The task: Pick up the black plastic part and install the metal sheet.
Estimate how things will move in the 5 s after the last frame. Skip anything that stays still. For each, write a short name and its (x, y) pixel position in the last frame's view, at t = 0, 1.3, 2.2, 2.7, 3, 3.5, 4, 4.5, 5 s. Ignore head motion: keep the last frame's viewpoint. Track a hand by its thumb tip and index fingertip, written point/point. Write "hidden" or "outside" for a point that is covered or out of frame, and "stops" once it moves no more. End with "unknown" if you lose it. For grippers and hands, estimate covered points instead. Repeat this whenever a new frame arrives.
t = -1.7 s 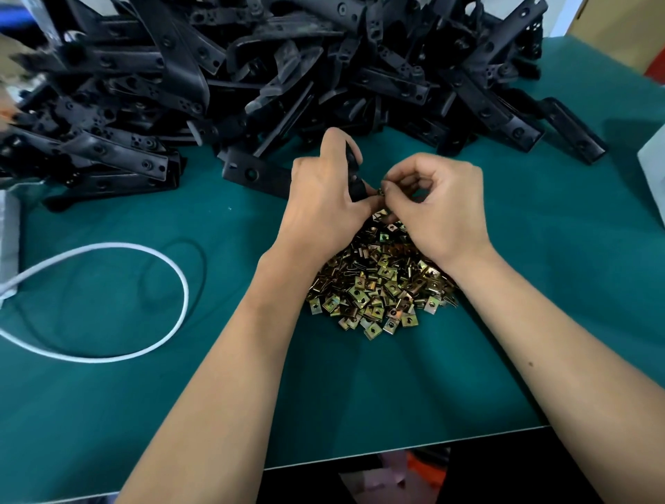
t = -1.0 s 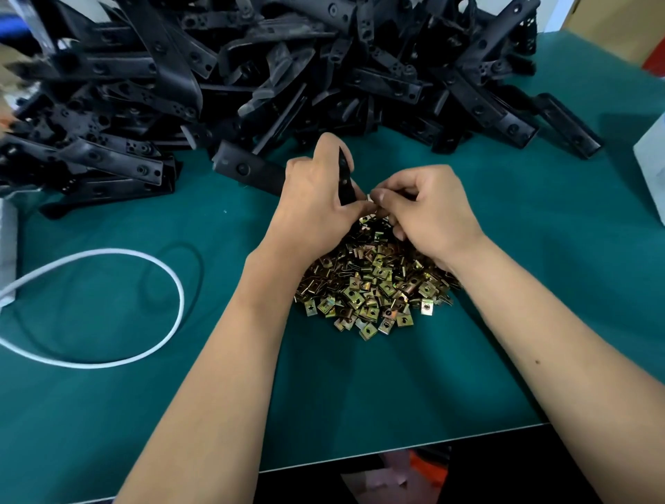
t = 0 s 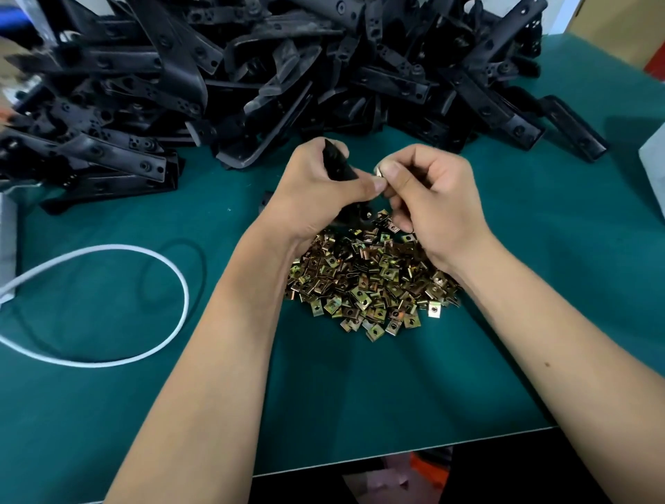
black plastic bracket: (339, 166) (246, 195) (245, 205) (244, 201) (240, 210) (340, 199) (349, 201) (349, 203) (353, 206)
brass metal clip: (379, 173) (344, 207) (345, 205) (350, 206) (335, 205) (344, 206) (353, 218) (353, 222) (356, 226)
left hand: (381, 188)/(348, 164) (300, 130)/(324, 162) (297, 130)/(327, 159) (315, 125)/(331, 163) (286, 131)/(311, 152) (313, 144)/(313, 185) (329, 145)/(324, 182) (334, 147)/(325, 185) (346, 148)/(331, 182)
right hand: (385, 170)/(379, 180) (351, 209)/(347, 205) (347, 204)/(352, 198) (346, 209)/(352, 188) (384, 177)/(378, 179) (361, 219)/(364, 214) (372, 188)/(359, 178) (364, 192)/(368, 180) (366, 188)/(372, 180)

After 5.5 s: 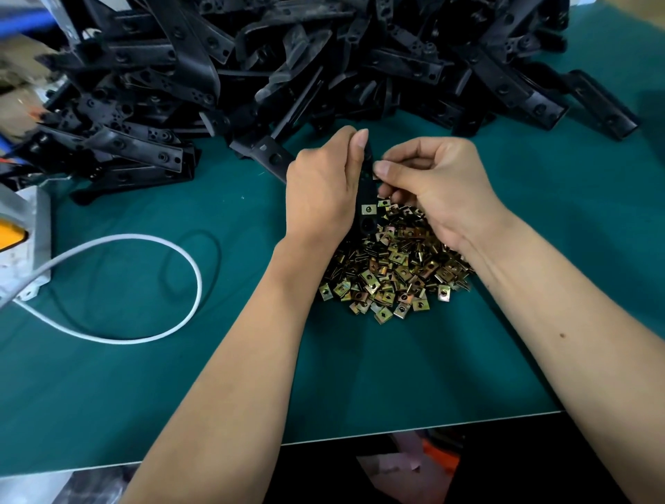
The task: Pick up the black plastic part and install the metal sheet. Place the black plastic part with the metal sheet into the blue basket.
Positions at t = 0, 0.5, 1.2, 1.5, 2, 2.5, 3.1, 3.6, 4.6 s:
black plastic bracket: (366, 190) (369, 188) (367, 188) (371, 191) (368, 184) (354, 169) (359, 166) outside hidden
brass metal clip: (369, 210) (373, 207) (371, 206) (375, 207) (373, 200) (367, 178) (376, 174) hidden hidden
brass metal clip: (375, 171) (373, 169) (372, 171) (370, 173) (363, 169) (345, 155) (353, 151) outside hidden
left hand: (359, 129)/(346, 166) (356, 127)/(348, 163) (353, 126)/(345, 162) (362, 126)/(350, 161) (345, 120)/(341, 158) (317, 119)/(309, 147) (330, 115)/(316, 146) outside outside
right hand: (375, 171)/(383, 164) (374, 169)/(383, 164) (376, 172)/(376, 182) (374, 172)/(376, 183) (374, 155)/(370, 179) (355, 182)/(361, 183) (358, 182)/(374, 176) outside outside

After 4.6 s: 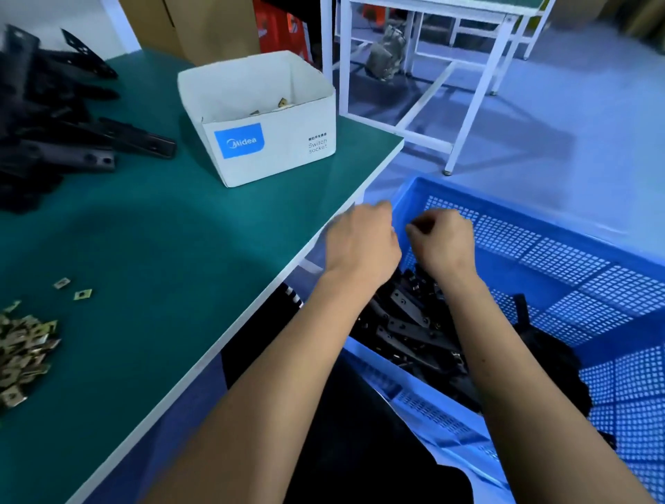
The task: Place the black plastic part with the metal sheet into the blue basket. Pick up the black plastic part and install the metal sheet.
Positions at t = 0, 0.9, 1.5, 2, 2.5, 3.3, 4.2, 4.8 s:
left hand: (384, 224)/(383, 220) outside outside outside outside outside outside outside
right hand: (411, 227)/(413, 234) outside outside outside outside outside outside outside

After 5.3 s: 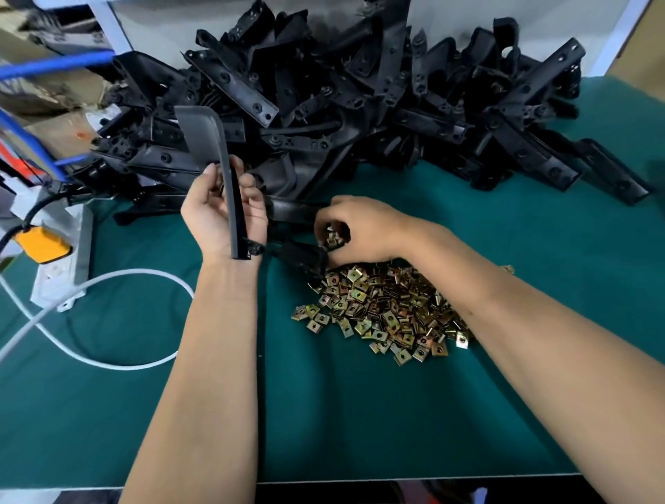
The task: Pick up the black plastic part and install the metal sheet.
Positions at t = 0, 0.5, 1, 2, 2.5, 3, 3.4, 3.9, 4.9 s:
black plastic bracket: (221, 166) (241, 162) (275, 156) (386, 173) (361, 188) (357, 183) (364, 180) (365, 183) (377, 195)
black plastic bracket: (293, 215) (304, 218) (253, 229) stops
left hand: (225, 169)/(233, 164) (237, 170)/(245, 169) (263, 146)/(246, 150) (388, 193)/(365, 180) (381, 195)/(343, 193) (372, 187)/(339, 192) (376, 184)/(348, 189) (375, 189)/(352, 195) (380, 200)/(363, 205)
right hand: (317, 266)/(319, 243) (321, 237)/(335, 219) (381, 216)/(391, 212) (401, 211)/(408, 208) (425, 229)/(401, 206) (404, 230)/(394, 219) (388, 245)/(383, 240) (406, 219)/(402, 205) (411, 211)/(410, 197)

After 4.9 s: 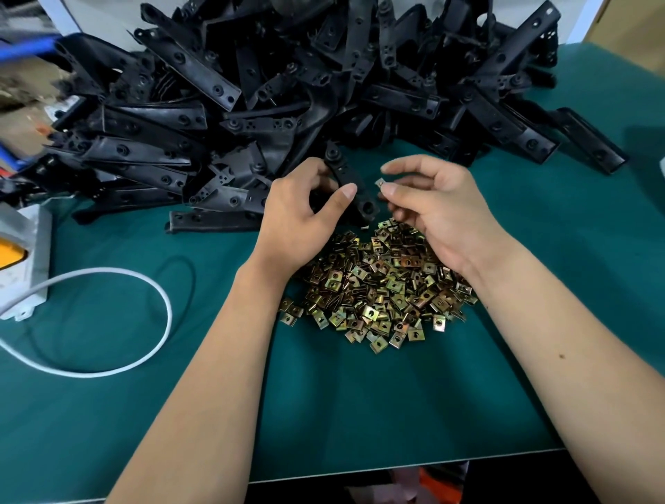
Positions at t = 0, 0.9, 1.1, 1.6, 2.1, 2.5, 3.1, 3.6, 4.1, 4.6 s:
black plastic bracket: (347, 178) (349, 180) (350, 183) (351, 185) (354, 186) (359, 185) (364, 194) (363, 191) (322, 159) (337, 171)
brass metal clip: (381, 184) (376, 194) (376, 198) (376, 201) (377, 201) (380, 199) (380, 204) (376, 210) (338, 168) (353, 183)
left hand: (350, 183)/(334, 189) (353, 187)/(333, 161) (355, 189)/(335, 162) (357, 194)/(334, 166) (362, 193)/(337, 167) (368, 193)/(335, 160) (381, 224)/(329, 139) (384, 226)/(334, 137) (347, 181)/(274, 127) (359, 197)/(297, 133)
right hand: (384, 193)/(382, 178) (380, 197)/(377, 188) (381, 200)/(378, 191) (380, 202)/(378, 196) (380, 204)/(378, 199) (382, 197)/(381, 189) (385, 204)/(388, 187) (376, 205)/(382, 187) (358, 229)/(354, 212) (369, 216)/(372, 210)

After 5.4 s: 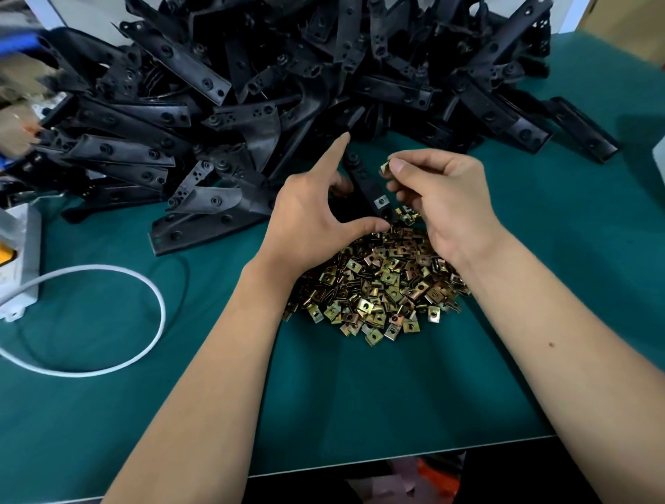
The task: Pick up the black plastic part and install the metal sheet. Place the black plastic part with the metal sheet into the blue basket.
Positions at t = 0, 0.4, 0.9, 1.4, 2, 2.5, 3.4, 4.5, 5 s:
black plastic bracket: (366, 183) (375, 189) (375, 189) (377, 190) (381, 193) (380, 191) (586, 154) hidden hidden
brass metal clip: (386, 166) (382, 172) (382, 174) (384, 175) (377, 176) (373, 176) (600, 133) hidden hidden
left hand: (386, 220)/(337, 131) (392, 226)/(349, 135) (393, 226)/(349, 135) (395, 228)/(352, 134) (399, 225)/(350, 135) (401, 219)/(344, 136) (580, 176)/(589, 47) outside (468, 155)/(470, 140)
right hand: (393, 170)/(389, 163) (389, 169)/(388, 164) (388, 172)/(381, 161) (387, 177)/(382, 155) (384, 170)/(382, 144) (388, 166)/(371, 179) (585, 166)/(591, 142) outside (484, 214)/(492, 224)

